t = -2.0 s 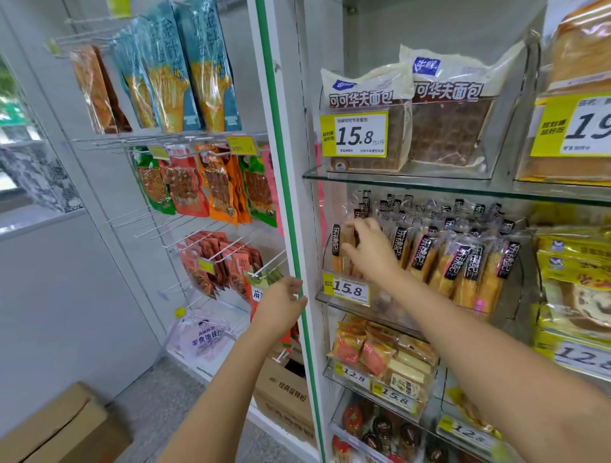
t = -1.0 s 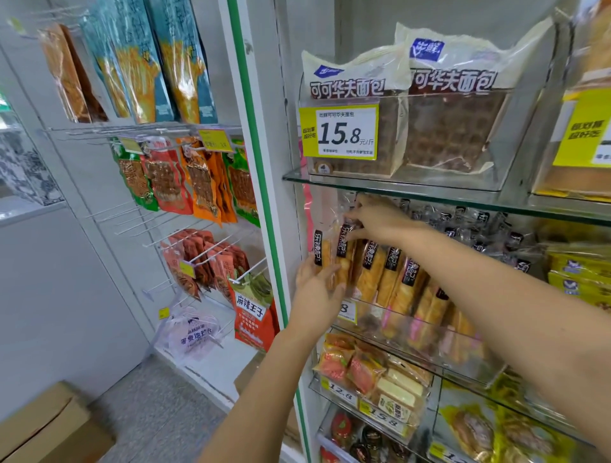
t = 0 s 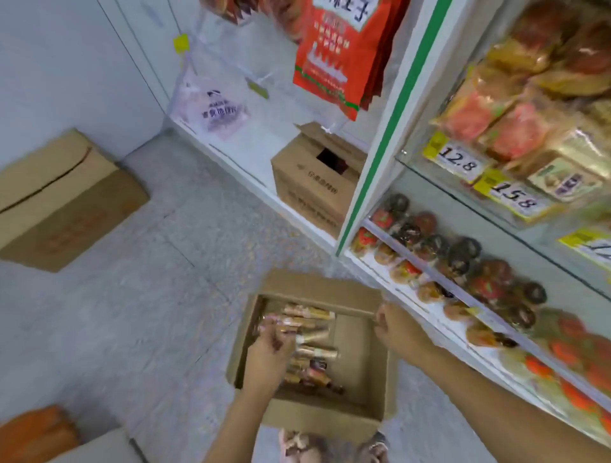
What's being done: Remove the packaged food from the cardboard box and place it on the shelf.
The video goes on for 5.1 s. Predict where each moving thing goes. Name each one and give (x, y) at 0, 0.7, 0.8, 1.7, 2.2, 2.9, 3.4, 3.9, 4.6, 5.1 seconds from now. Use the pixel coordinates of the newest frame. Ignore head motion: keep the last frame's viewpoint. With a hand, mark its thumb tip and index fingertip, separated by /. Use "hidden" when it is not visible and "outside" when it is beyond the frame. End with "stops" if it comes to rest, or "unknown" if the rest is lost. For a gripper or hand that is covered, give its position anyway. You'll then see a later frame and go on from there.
wrapped bread stick: (305, 363) (305, 360) (308, 361) (306, 340) (357, 305) outside hidden hidden outside outside
wrapped bread stick: (323, 379) (323, 379) (321, 377) (349, 346) (405, 306) hidden hidden hidden outside outside
left hand: (291, 338)/(285, 345) (296, 366)/(300, 360) (297, 363)/(301, 350) (311, 353)/(304, 354) (368, 317)/(374, 329) outside unknown
right hand: (379, 326)/(379, 327) (338, 379)/(336, 368) (336, 387)/(335, 372) (355, 360)/(359, 359) (417, 339)/(423, 319) unknown

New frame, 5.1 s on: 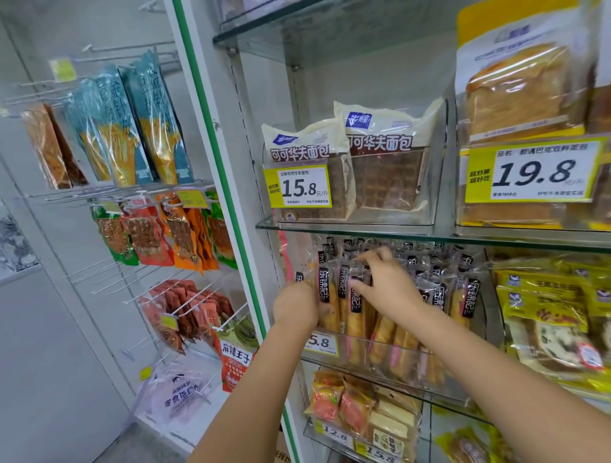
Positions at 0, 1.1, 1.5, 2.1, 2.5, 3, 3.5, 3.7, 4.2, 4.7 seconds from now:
left hand: (330, 306)/(306, 303) outside outside outside outside outside outside outside outside outside
right hand: (347, 279)/(357, 256) outside outside outside outside outside outside outside outside outside

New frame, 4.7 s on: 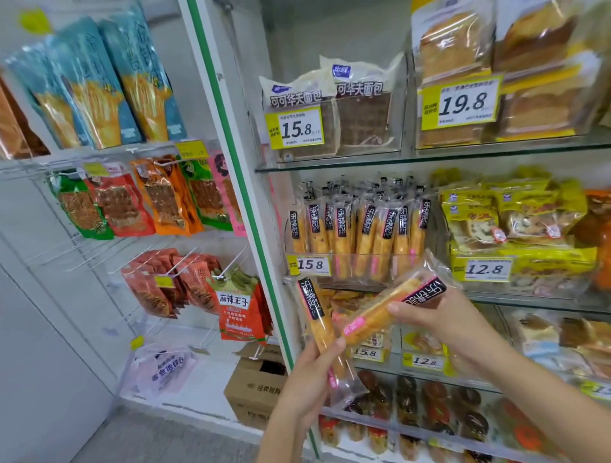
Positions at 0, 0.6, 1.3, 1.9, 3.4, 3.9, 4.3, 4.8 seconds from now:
wrapped bread stick: (323, 329) (337, 210) (356, 231) (359, 233) (338, 235) stops
wrapped bread stick: (393, 305) (418, 204) (385, 226) (379, 229) (358, 239) stops
left hand: (351, 341)/(346, 327) (356, 222)/(345, 213) (366, 243)/(342, 216) (364, 250)/(348, 239) (340, 251)/(335, 250) outside outside outside
right hand: (387, 310)/(392, 302) (405, 222)/(412, 192) (371, 233)/(387, 225) (373, 250)/(383, 241) (370, 217)/(387, 218) (344, 453)/(349, 452) outside outside

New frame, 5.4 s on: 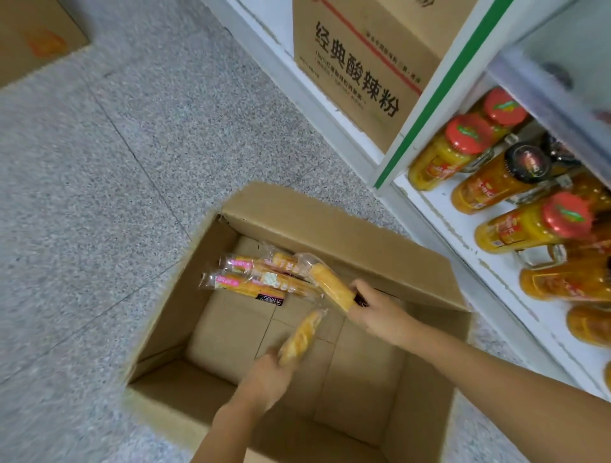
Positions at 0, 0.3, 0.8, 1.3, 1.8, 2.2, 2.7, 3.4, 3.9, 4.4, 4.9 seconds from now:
wrapped bread stick: (300, 339) (295, 314) hidden hidden hidden hidden hidden hidden hidden hidden hidden
wrapped bread stick: (333, 285) (394, 261) hidden hidden hidden hidden hidden hidden hidden hidden hidden
left hand: (296, 355)/(289, 350) (321, 370)/(301, 377) unknown
right hand: (343, 306)/(342, 297) (415, 308)/(400, 275) unknown

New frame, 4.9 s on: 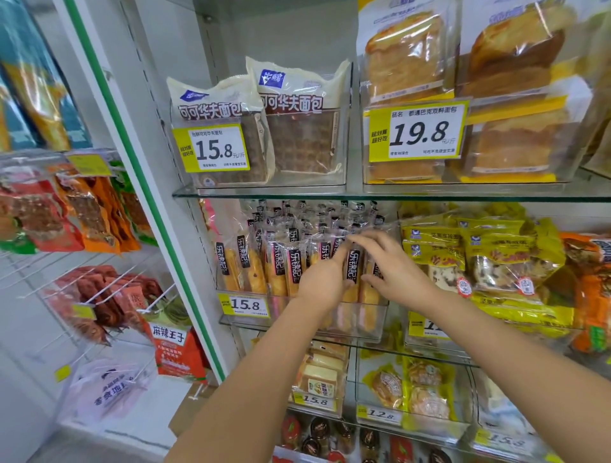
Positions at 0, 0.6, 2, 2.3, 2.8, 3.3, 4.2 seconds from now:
left hand: (352, 278)/(348, 235) (290, 349)/(286, 337) outside outside outside outside outside
right hand: (361, 277)/(349, 234) (331, 304)/(330, 289) outside outside outside outside (342, 420)/(350, 412)

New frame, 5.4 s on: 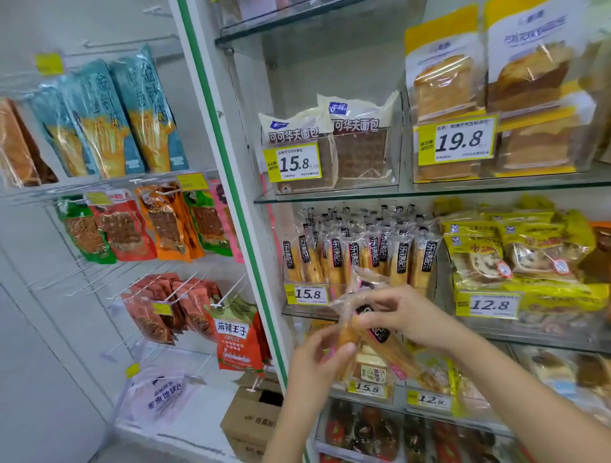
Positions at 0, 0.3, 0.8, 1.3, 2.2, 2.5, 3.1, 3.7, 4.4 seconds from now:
wrapped bread stick: (347, 329) (309, 264) (304, 253) (324, 261) (330, 258) (327, 268) hidden hidden hidden
wrapped bread stick: (384, 339) (368, 258) (365, 234) (394, 238) (391, 233) (396, 226) (319, 242) (330, 245) (317, 247)
left hand: (355, 345)/(343, 322) (333, 280)/(314, 269) (316, 252)/(293, 238) (338, 268)/(319, 249) (338, 240)/(322, 208) (333, 261)/(329, 236) (293, 246)/(295, 258) (294, 247)/(299, 222) (290, 250)/(288, 234)
right hand: (351, 320)/(341, 313) (362, 264)/(348, 243) (368, 228)/(364, 212) (388, 220)/(393, 209) (387, 237)/(391, 213) (395, 230)/(400, 207) (316, 238)/(318, 220) (331, 236)/(333, 219) (314, 234)/(310, 212)

